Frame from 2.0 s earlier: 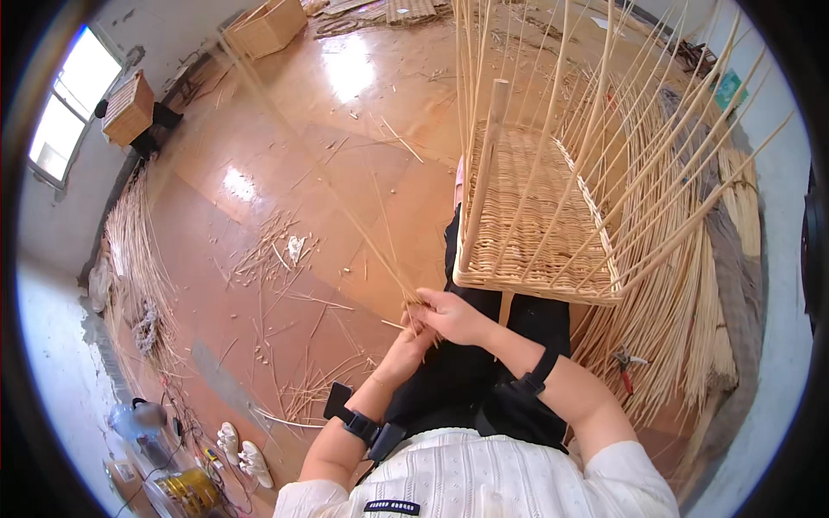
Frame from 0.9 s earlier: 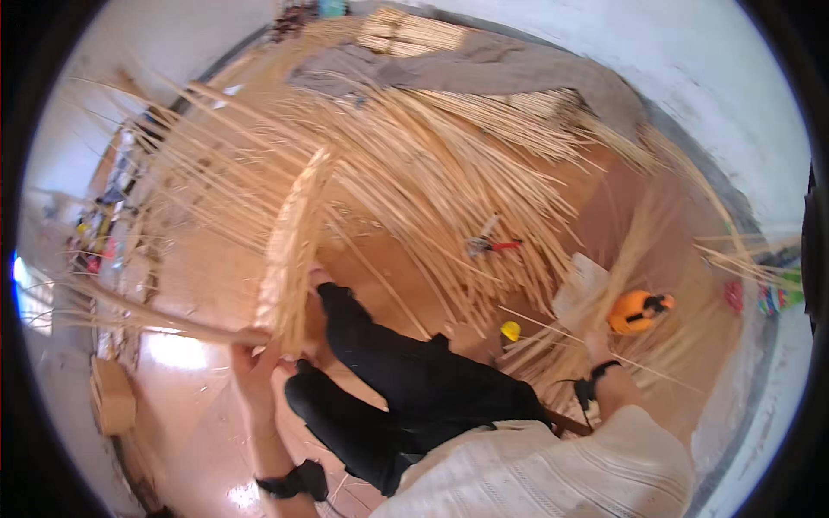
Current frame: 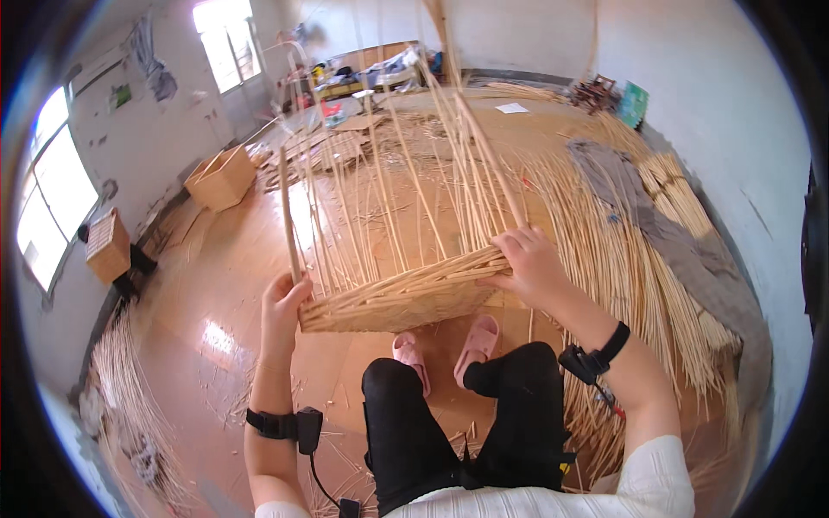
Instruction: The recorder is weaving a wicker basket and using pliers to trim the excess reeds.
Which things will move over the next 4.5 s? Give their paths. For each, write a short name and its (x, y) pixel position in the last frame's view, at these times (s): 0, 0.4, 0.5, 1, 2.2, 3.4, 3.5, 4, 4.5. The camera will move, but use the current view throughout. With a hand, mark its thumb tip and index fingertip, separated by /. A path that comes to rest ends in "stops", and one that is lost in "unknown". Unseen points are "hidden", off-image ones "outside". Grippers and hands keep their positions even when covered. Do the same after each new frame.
unfinished wicker basket: (404, 295) (408, 256) (413, 248) (439, 300) (514, 333) (461, 274) (412, 261) (440, 251) (457, 245)
mallet with black handle: hidden hidden hidden hidden hidden hidden hidden (526, 489) (593, 385)
left hand: (304, 279)/(297, 271) (390, 262)/(380, 230) (396, 256)/(383, 226) (468, 306)/(444, 287) (507, 410)/(479, 391) (365, 242)/(361, 221) (308, 227)/(302, 203) (335, 227)/(323, 216) (380, 230)/(357, 231)
right hand: (483, 283)/(495, 239) (460, 249)/(477, 211) (461, 242)/(478, 205) (501, 264)/(519, 219) (517, 306)/(531, 281) (567, 492)/(566, 492) (544, 483)/(542, 485) (523, 484)/(524, 482) (617, 396)/(611, 396)

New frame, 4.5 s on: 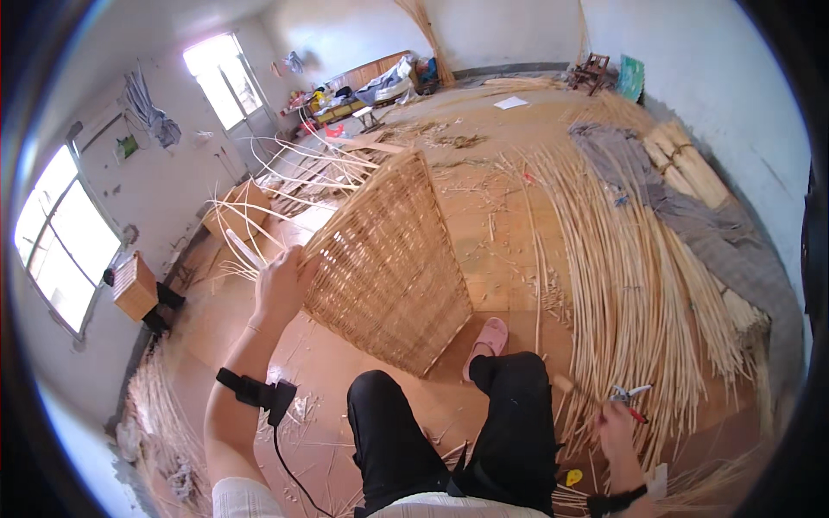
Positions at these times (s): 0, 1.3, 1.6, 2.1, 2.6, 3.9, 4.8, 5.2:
unfinished wicker basket: (386, 265) (352, 287) (357, 289) (377, 291) (382, 314) (318, 308) (325, 325) (318, 327)
mallet with black handle: (580, 392) (423, 196) (428, 186) (408, 31) (462, 226) hidden hidden hidden
left hand: (317, 260)/(301, 263) (311, 311)/(311, 281) (318, 322)/(317, 289) (328, 340)/(329, 305) (341, 355)/(341, 314) (281, 310)/(264, 304) (308, 306)/(293, 287) (273, 332)/(257, 323)
right hand: (608, 404)/(602, 404) (444, 228)/(447, 249) (446, 208)/(445, 224) (487, 94)/(492, 137) (525, 257)/(525, 286) (347, 259)/(360, 218) (354, 266)/(356, 223) (358, 256)/(357, 226)

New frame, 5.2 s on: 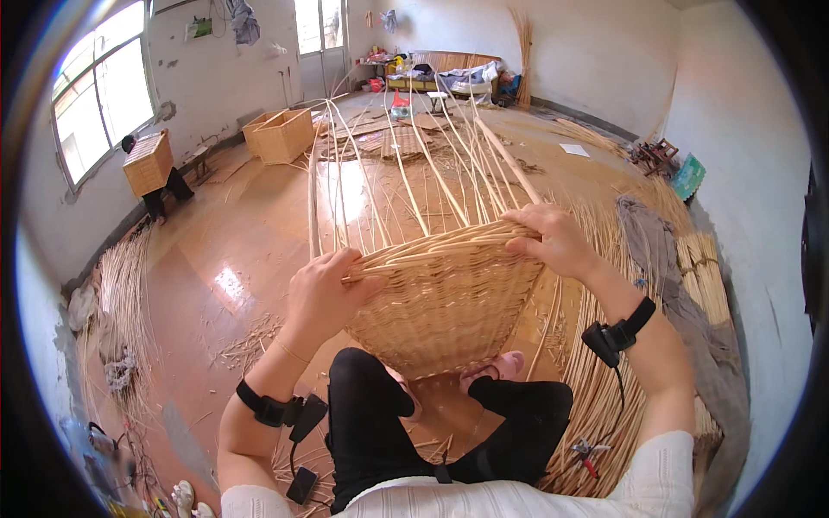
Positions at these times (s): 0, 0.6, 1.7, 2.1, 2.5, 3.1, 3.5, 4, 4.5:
unfinished wicker basket: (438, 295) (525, 271) (510, 326) (510, 332) (509, 328) (494, 319) (478, 318) (447, 316) (458, 317)
left hand: (381, 282)/(358, 264) (418, 311)/(418, 278) (538, 355)/(529, 338) (546, 345)/(544, 348) (474, 397)/(475, 386) (511, 402)/(512, 385) (469, 402)/(471, 399) (494, 318)/(481, 322) (488, 280)/(481, 303)

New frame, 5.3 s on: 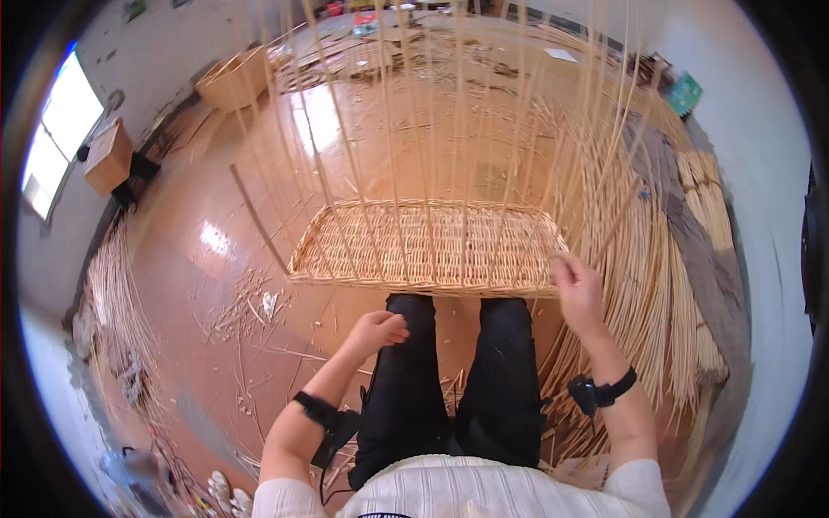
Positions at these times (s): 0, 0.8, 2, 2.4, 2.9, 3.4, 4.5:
unfinished wicker basket: (427, 246) (412, 236) (455, 247) (456, 250) (451, 249) (444, 252) (492, 242)
left hand: (403, 317)/(405, 326) (333, 268)/(338, 274) (328, 250)/(326, 267) (311, 274)/(305, 280) (295, 257)/(295, 277) (299, 282)/(299, 294) (502, 210)/(504, 227)
right hand: (552, 266)/(553, 258) (495, 259)/(500, 245) (450, 192)/(444, 141) (447, 221)/(443, 192) (589, 267)/(589, 275) (586, 280)/(582, 288) (579, 275)/(584, 266)

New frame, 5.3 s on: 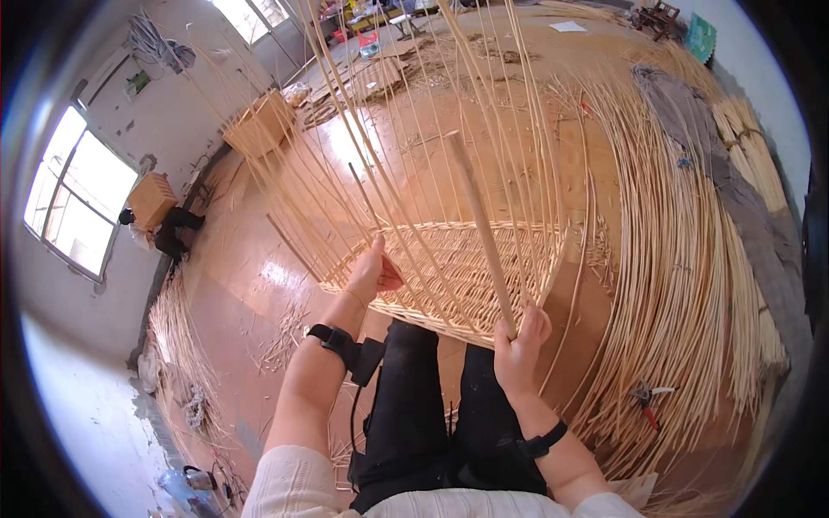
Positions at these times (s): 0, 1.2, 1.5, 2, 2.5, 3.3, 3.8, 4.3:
unfinished wicker basket: (453, 275) (463, 272) (461, 267) (463, 271) (468, 269) (487, 275) (500, 277) (506, 280)
red and white handled pliers: (645, 399) (645, 399) (645, 399) (645, 399) (645, 399) (645, 399) (636, 413) (636, 413)
left hand: (381, 231)/(400, 270) (455, 285)/(464, 314) (475, 271)/(466, 307) (496, 342)/(490, 328) (509, 342)/(498, 336) (507, 336)/(499, 326) (543, 329)/(536, 317) (518, 322)/(520, 301)
right hand: (505, 325)/(530, 300) (491, 312)/(503, 308) (476, 307)/(491, 317) (532, 270)/(547, 255) (471, 255)/(489, 254) (622, 398)/(631, 386) (621, 435)/(625, 435) (624, 431)/(630, 428)

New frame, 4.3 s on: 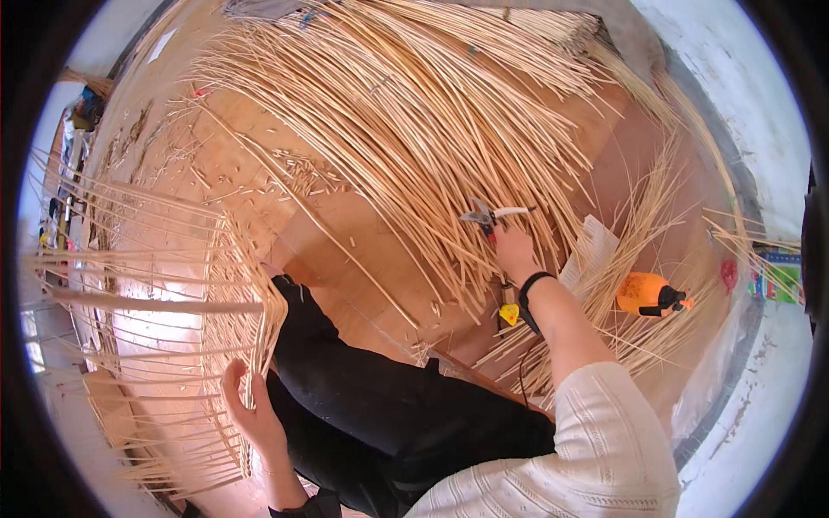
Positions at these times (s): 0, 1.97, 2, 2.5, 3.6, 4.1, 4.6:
unfinished wicker basket: (237, 337) (219, 352) (220, 353) (225, 369) (211, 344) stops
loose bunch of long reeds: hidden (279, 169) (279, 169) (279, 169) (301, 121) (302, 132) (302, 132)
tied bundle of long reeds: (382, 85) (382, 85) (382, 85) (382, 85) (382, 85) (382, 85) (361, 113)
left hand: (253, 379)/(235, 363) (214, 395)/(187, 384) (219, 398)/(192, 388) (220, 412)/(217, 403) (365, 321)/(370, 324) (383, 310)/(389, 315) (394, 301)/(398, 304)
right hand: (498, 245)/(500, 236) (505, 340)/(503, 334) (501, 338)/(499, 333) (480, 297)/(482, 291) (376, 216)/(393, 185) (420, 168)/(441, 140) (429, 175)/(432, 151)

